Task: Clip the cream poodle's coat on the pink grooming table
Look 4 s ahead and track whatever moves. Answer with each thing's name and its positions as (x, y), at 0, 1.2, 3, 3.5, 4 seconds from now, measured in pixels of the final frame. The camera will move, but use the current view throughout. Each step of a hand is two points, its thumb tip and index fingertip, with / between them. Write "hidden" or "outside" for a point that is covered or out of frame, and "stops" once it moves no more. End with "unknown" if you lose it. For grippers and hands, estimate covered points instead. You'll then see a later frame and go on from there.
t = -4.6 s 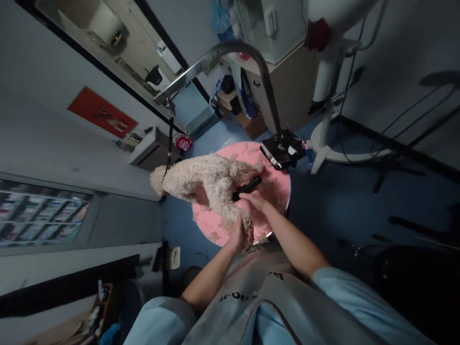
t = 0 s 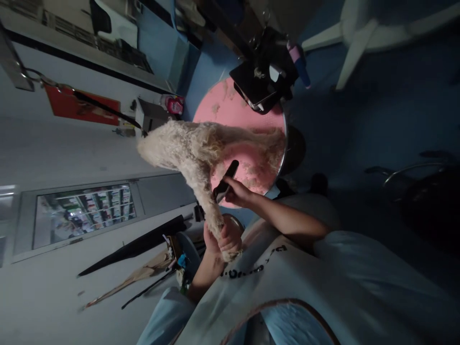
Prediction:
black electric hair clipper: hidden (223, 165) (238, 157) (251, 160) (261, 158)
cream poodle: (183, 147) (176, 157) (165, 170) stops
left hand: (206, 219)/(221, 236) (195, 226)/(209, 241) (203, 228)/(212, 248) (208, 227)/(217, 244) (210, 227)/(218, 247)

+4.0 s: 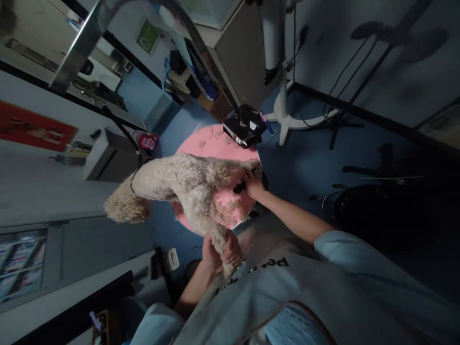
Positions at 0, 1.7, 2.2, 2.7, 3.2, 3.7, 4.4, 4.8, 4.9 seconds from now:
black electric hair clipper: (244, 182) (202, 199) (192, 190) (180, 198) (176, 199) (176, 206) (187, 207) stops
cream poodle: (176, 179) (185, 161) (174, 164) (173, 173) (170, 178) (173, 180) (179, 174) (183, 172) (185, 171)
left hand: (217, 232)/(226, 251) (180, 198)/(178, 192) (181, 208)/(185, 205) (168, 229)/(170, 231) (156, 232)/(156, 231) (153, 236)/(154, 235) (158, 238)/(157, 237) stops
right hand: (244, 187)/(240, 177) (196, 205)/(202, 196) (183, 189)/(192, 185) (173, 203)/(179, 197) (166, 200)/(172, 198) (166, 209)/(172, 204) (179, 210)/(181, 203) stops

